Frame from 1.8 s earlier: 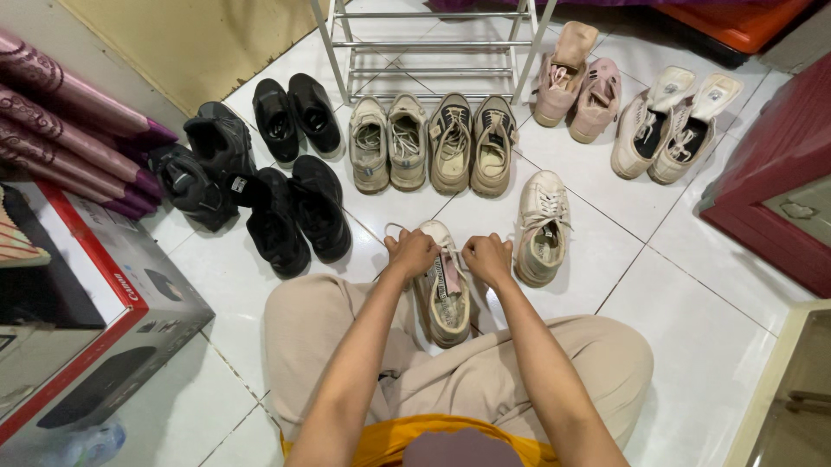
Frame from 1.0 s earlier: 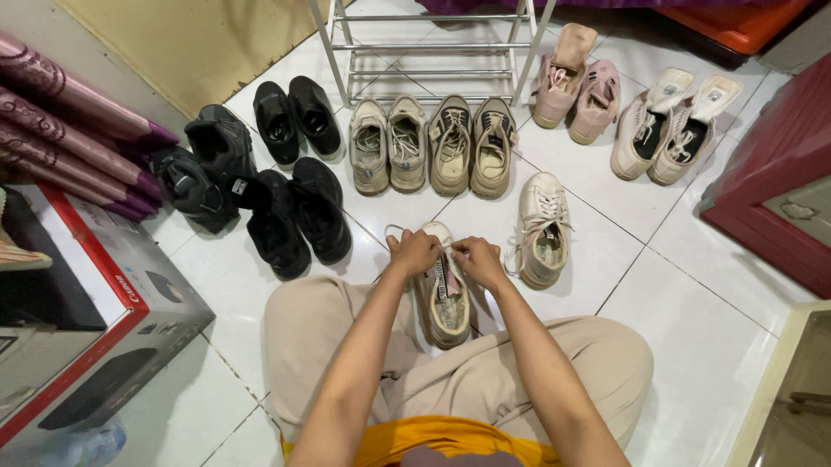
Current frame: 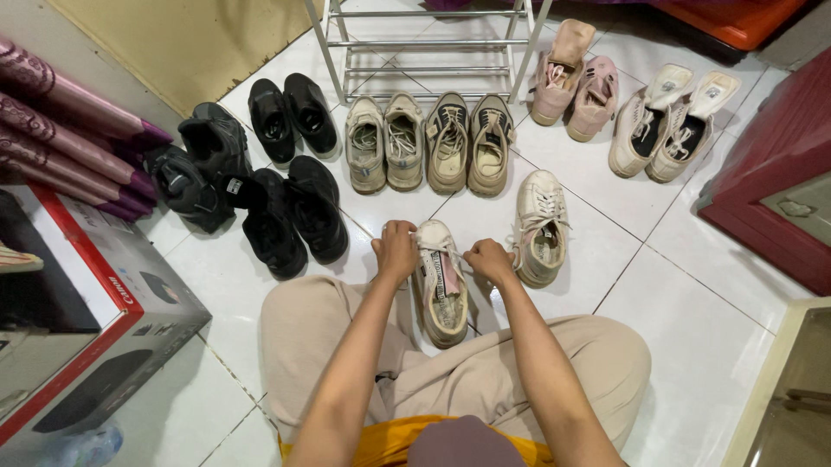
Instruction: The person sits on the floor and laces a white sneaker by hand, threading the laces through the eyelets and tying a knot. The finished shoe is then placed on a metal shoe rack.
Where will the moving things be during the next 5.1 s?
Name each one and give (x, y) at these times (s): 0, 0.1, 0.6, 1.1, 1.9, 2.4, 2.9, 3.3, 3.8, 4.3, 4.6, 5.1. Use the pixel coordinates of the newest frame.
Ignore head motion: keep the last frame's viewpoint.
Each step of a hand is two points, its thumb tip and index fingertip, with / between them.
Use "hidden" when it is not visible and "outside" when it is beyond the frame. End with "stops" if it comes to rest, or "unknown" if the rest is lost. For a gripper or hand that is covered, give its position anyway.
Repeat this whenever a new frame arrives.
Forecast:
white sneaker with pink tongue: (440, 283) (441, 283) (435, 281) (430, 278) (426, 281) (424, 284) (421, 285) (422, 285) (424, 279) (426, 279) (429, 278) (434, 275)
white shoelace: (439, 248) (438, 248) (445, 252) (448, 251) (451, 247) (443, 253) (464, 254) (479, 250) (419, 260) (419, 244) (438, 245) (435, 237)
left hand: (415, 242)/(415, 231) (413, 240)/(407, 233) (427, 275)/(416, 264) (417, 269)/(409, 257) (422, 264)/(414, 252) (420, 267)/(415, 251) (416, 267)/(414, 252) (411, 266)/(415, 252) (411, 260)/(418, 248) (415, 257)/(420, 247) stops
right hand: (467, 255)/(472, 259) (467, 256)/(472, 262) (474, 253)/(473, 254) (475, 253)/(471, 256) (507, 243)/(508, 250) (539, 214)/(537, 221) (630, 192)/(625, 210) (681, 160)/(691, 164) (497, 163)/(497, 168) (510, 85)/(507, 78) (458, 203)/(453, 198) (433, 251)/(434, 249)

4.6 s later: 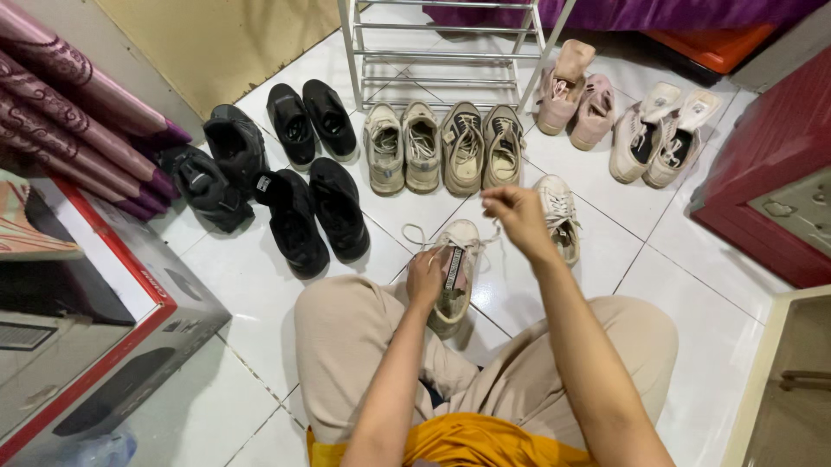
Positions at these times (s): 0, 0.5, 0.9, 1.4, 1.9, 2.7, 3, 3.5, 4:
white shoelace: (469, 243) (454, 239) (457, 240) (451, 240) (423, 242) (446, 242) (437, 249) (450, 247) (450, 245)
left hand: (436, 257)/(441, 249) (437, 255)/(441, 247) (440, 256)/(444, 247) (438, 249)/(437, 251) (360, 228)/(359, 229) (442, 249)/(440, 249) (400, 237)/(407, 241) (434, 247)/(430, 242) (435, 249)/(433, 248)
right hand: (487, 203)/(483, 199) (451, 252)/(452, 250) (452, 250)/(452, 250) (448, 251)/(454, 247) (449, 256)/(452, 249) (462, 244)/(461, 234) (498, 228)/(495, 224) (491, 247)/(488, 243) (485, 254)/(482, 250)

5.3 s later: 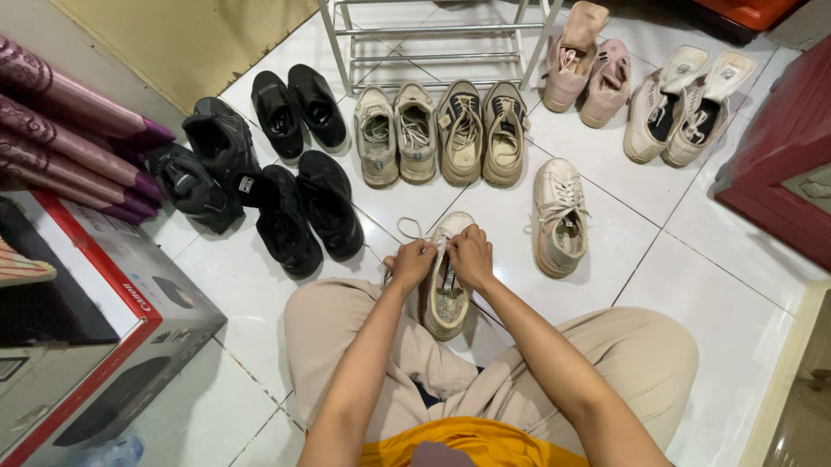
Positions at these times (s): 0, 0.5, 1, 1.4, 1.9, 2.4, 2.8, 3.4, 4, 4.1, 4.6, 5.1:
white shoelace: (438, 240) (437, 237) (441, 241) (436, 240) (443, 232) (435, 238) (449, 237) (457, 223) (453, 217) (454, 214) (435, 219) (449, 232)
left hand: (434, 245)/(434, 252) (436, 245)/(439, 252) (424, 245)/(429, 251) (425, 263)/(420, 272) (431, 247)/(428, 245) (419, 227)/(423, 234) (466, 226)/(459, 234) (446, 212)/(447, 228) (421, 179)/(431, 166) (411, 165)/(420, 152) (348, 90)/(353, 69) (449, 184)/(453, 187)
right hand: (448, 248)/(450, 248) (451, 242)/(453, 243) (462, 249)/(475, 241) (473, 254)/(478, 242) (471, 253)/(476, 240) (459, 250)/(468, 237) (453, 231)/(451, 222) (484, 204)/(474, 194) (466, 221)/(461, 220) (467, 222)/(461, 219) (459, 254)/(472, 241) (471, 247)/(468, 245)

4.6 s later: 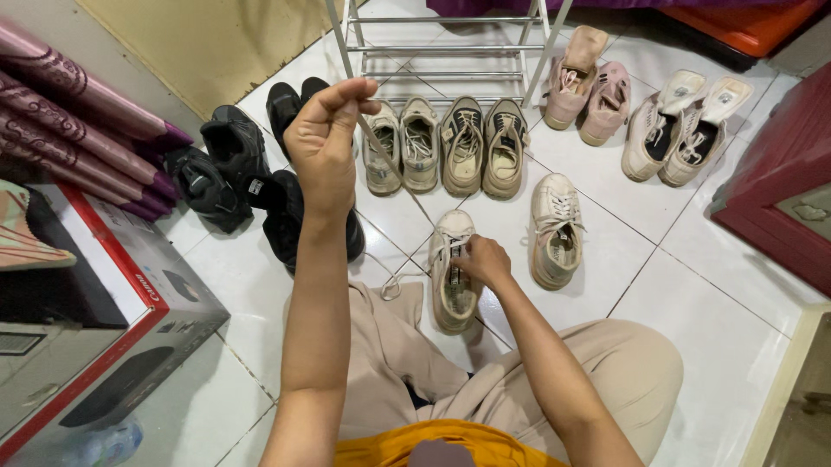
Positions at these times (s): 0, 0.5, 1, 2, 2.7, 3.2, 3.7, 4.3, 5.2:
white shoelace: (427, 218) (447, 238) (461, 249) (463, 245) (470, 247) (485, 242) (471, 248) (464, 248) (462, 243)
left hand: (353, 99)/(358, 81) (448, 192)/(452, 195) (460, 248)/(453, 245) (463, 249)/(458, 248) (456, 245)/(451, 246) stops
right hand: (457, 260)/(470, 249) (470, 255)/(467, 253) (475, 255)/(469, 252) (472, 247)/(470, 250) (505, 242)/(501, 248) (558, 230)/(549, 234) (511, 211)/(509, 211) (482, 248)/(483, 247) (472, 249)/(471, 237)

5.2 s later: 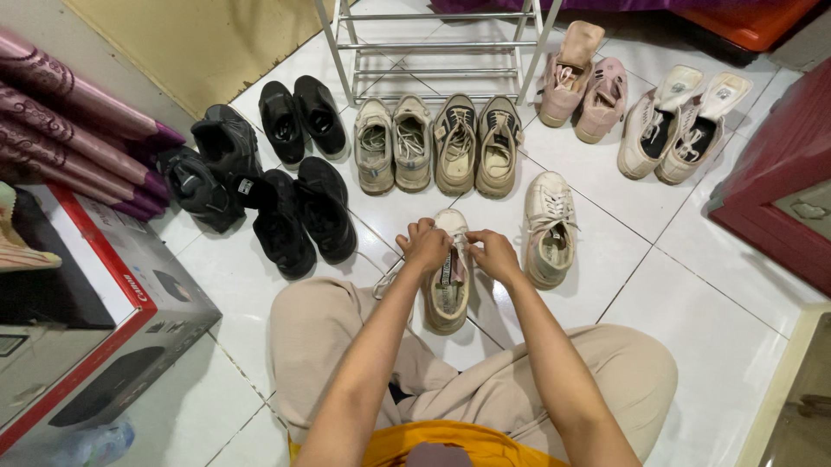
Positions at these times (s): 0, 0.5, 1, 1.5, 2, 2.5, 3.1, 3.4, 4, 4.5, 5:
left hand: (450, 241)/(447, 241) (452, 237)/(449, 242) (447, 232)/(445, 242) (441, 238)/(437, 244) (436, 240)/(432, 250) (439, 245)/(433, 250) (444, 245)/(440, 245) (444, 249)/(438, 244) (444, 258)/(425, 240) (445, 265)/(434, 249) (437, 268)/(428, 254)
right hand: (468, 248)/(467, 235) (475, 249)/(475, 250) (474, 238)/(471, 245) (481, 261)/(488, 261) (458, 255)/(459, 248) (474, 250)/(473, 253) (459, 251)/(459, 244) (458, 250)/(460, 250) (472, 248)/(469, 254) (472, 257)/(471, 261) (496, 252)/(498, 257)

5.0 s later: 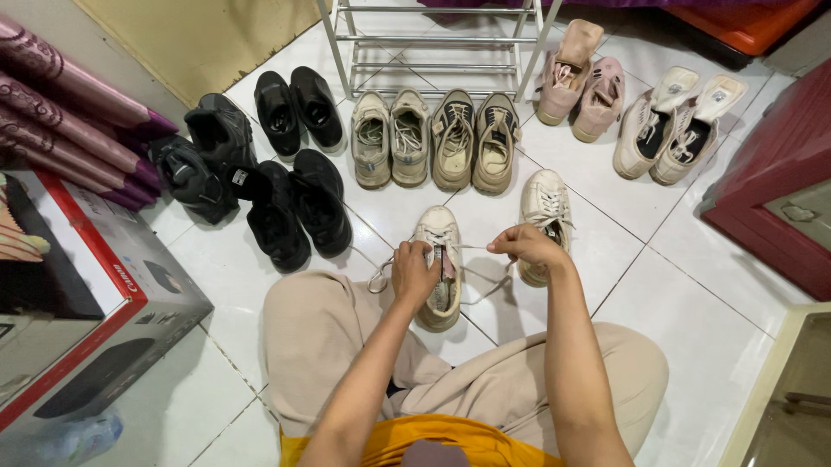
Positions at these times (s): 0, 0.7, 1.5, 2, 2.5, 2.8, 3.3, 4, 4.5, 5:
white shoelace: (464, 246) (489, 241) (495, 218) (514, 215) (496, 239) (471, 249) (426, 246) (425, 246) (427, 242) (413, 247)
left hand: (437, 263)/(428, 249) (486, 252)/(484, 235) (447, 219)/(446, 210) (460, 227)/(459, 218) (451, 259)/(434, 237) (436, 269)/(424, 250) (418, 261)/(424, 248) (421, 261)/(425, 249) (423, 248)/(423, 252) (386, 248)/(386, 253)
right hand: (495, 248)/(498, 253) (506, 234)/(510, 247) (573, 219)/(565, 232) (628, 194)/(628, 200) (629, 185)/(636, 192) (534, 200)/(529, 197) (436, 250)/(439, 252) (434, 256)/(437, 257) (431, 254)/(434, 258) (439, 247)/(439, 250)

